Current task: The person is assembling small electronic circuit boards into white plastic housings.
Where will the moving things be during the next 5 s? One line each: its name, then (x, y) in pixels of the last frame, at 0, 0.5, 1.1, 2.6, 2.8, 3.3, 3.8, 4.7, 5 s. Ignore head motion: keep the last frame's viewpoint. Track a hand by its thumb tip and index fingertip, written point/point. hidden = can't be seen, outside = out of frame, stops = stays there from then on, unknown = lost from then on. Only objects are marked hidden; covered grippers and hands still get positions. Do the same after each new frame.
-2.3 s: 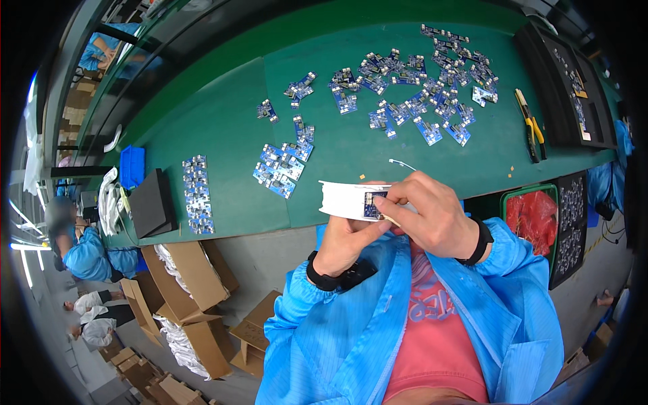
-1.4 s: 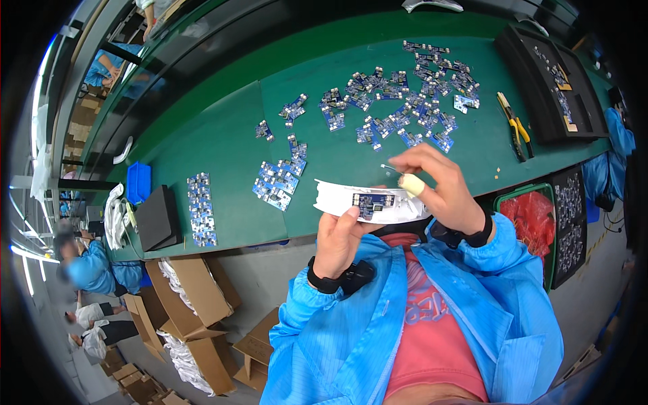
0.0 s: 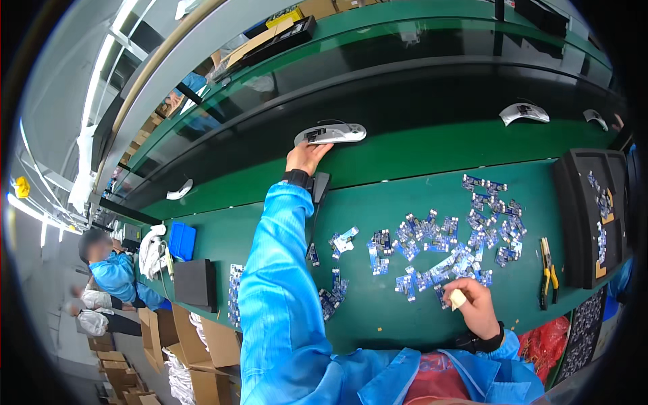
white curved plastic housing: (330, 134) (539, 165) stops
small blue circuit board: (316, 134) (333, 140) (333, 140) hidden hidden hidden hidden hidden hidden
partial panel of blue circuit boards: (329, 300) (329, 300) (330, 309) (361, 308) (340, 314) (354, 320) (355, 315) (390, 335) (361, 321)
left hand: (303, 139)/(314, 136) (288, 224)/(285, 217) (336, 328)/(308, 291) (351, 310)/(346, 298) (335, 325)/(337, 302) (354, 326)/(359, 316) (355, 323)/(356, 303) (382, 347)/(387, 326) (362, 327)/(362, 305)
right hand: (452, 295)/(446, 287) (456, 296)/(450, 289) (364, 316)/(362, 294) (370, 300)/(370, 298) (354, 310)/(356, 306) (369, 318)/(368, 315) (390, 294)/(387, 287) (391, 332)/(399, 332) (466, 342)/(469, 339)

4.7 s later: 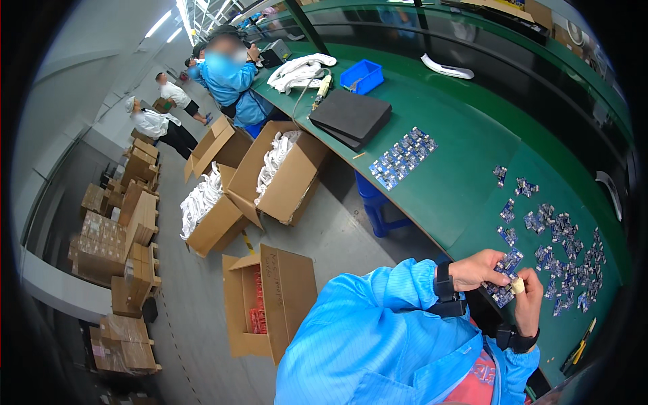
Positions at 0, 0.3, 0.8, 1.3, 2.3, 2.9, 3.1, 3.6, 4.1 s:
partial panel of blue circuit boards: (504, 280) (501, 250) (516, 283) (504, 254) hidden hidden hidden hidden hidden
small blue circuit board: hidden hidden hidden hidden (498, 273) (494, 292) (499, 294) stops
small blue circuit board: hidden hidden hidden hidden (537, 247) (537, 220) stops
left hand: (507, 282)/(516, 268) (507, 253)/(514, 237) (514, 284)/(524, 269) (503, 266)/(510, 251) (497, 262)/(499, 264) (493, 279)/(495, 284) (502, 279)/(505, 284) (509, 285)/(519, 276) (510, 282)/(518, 269)
right hand: (514, 276)/(516, 282) (539, 329)/(541, 329) (527, 318)/(535, 302) (525, 277)/(527, 267) (527, 260)/(524, 262) (505, 281)/(504, 282) (520, 300)/(521, 298) (522, 377)/(532, 373) (513, 300)/(519, 287)

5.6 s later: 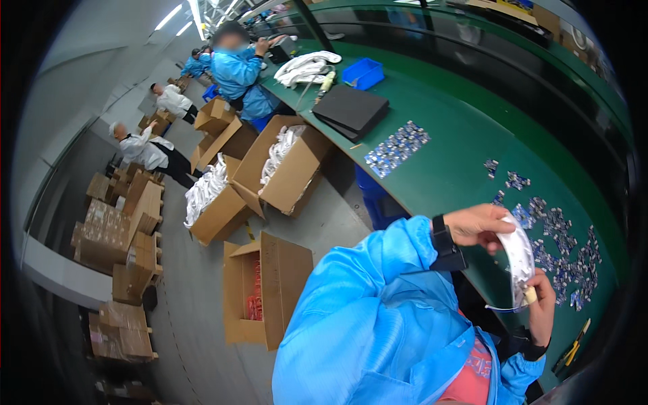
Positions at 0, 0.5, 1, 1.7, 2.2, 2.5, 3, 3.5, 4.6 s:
white curved plastic housing: (518, 258) (507, 248) (542, 267) (540, 269) (533, 274) (532, 275) (524, 280) (528, 182) (575, 141)
small blue circuit board: hidden hidden (520, 278) (519, 276) (518, 280) (519, 280) (516, 282) (526, 174) (572, 134)
left hand: (508, 233)/(514, 231) (501, 260)/(514, 242) (497, 292)/(519, 267) (497, 292)/(518, 266) (498, 296)/(517, 273) (505, 279)/(516, 267) (502, 272)/(508, 269) (512, 167)/(519, 170) (415, 160)/(403, 131)
right hand: (525, 289)/(527, 286) (532, 287)/(537, 282) (514, 296)/(524, 281) (507, 297)/(516, 281) (507, 299)/(516, 285) (508, 296)/(517, 283) (517, 294)/(520, 282) (545, 264)/(557, 247) (546, 270)/(545, 262)

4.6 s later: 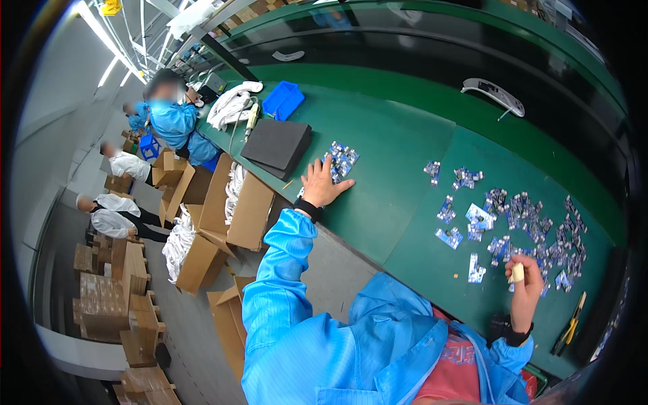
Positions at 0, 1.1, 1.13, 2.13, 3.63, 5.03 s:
large panel of blue circuit boards: (330, 168) (452, 239) (453, 240) (412, 235) (402, 217) (400, 212)
small blue circuit board: hidden hidden hidden (487, 251) (465, 305) hidden
left hand: (348, 182)/(328, 156) (412, 246)/(418, 248) (412, 245)/(419, 248) (414, 241)/(416, 221) (465, 291)/(465, 293) (394, 223)/(402, 186)
right hand: (515, 267)/(513, 259) (478, 260)/(485, 246) (478, 262)/(486, 248) (482, 259)/(477, 255) (475, 300)/(475, 299) (468, 287)/(474, 276)

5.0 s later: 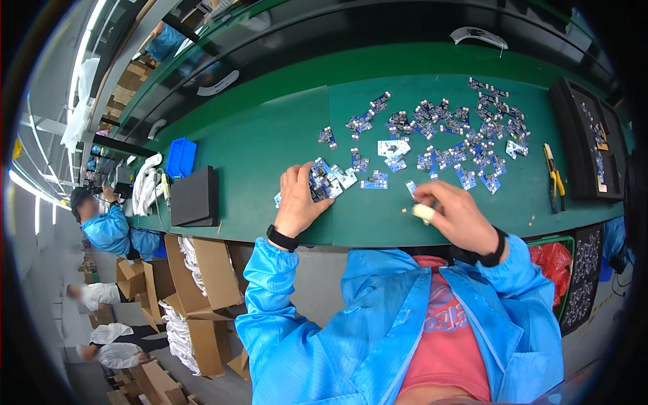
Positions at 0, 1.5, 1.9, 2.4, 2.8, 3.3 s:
large panel of blue circuit boards: (315, 185) (355, 175) (369, 166) (387, 169) (384, 164) (343, 180)
small blue circuit board: hidden hidden hidden (416, 166) (412, 159) (435, 135)
left hand: (326, 199)/(312, 163) (370, 190)/(357, 169) (376, 185)/(369, 163) (404, 190)/(404, 172) (402, 179)/(395, 161) (352, 182)/(355, 173)
right hand: (423, 211)/(422, 198) (428, 155)/(429, 135) (454, 121)/(455, 101) (421, 170)/(417, 174) (420, 160)/(417, 168) (442, 138)/(435, 144)

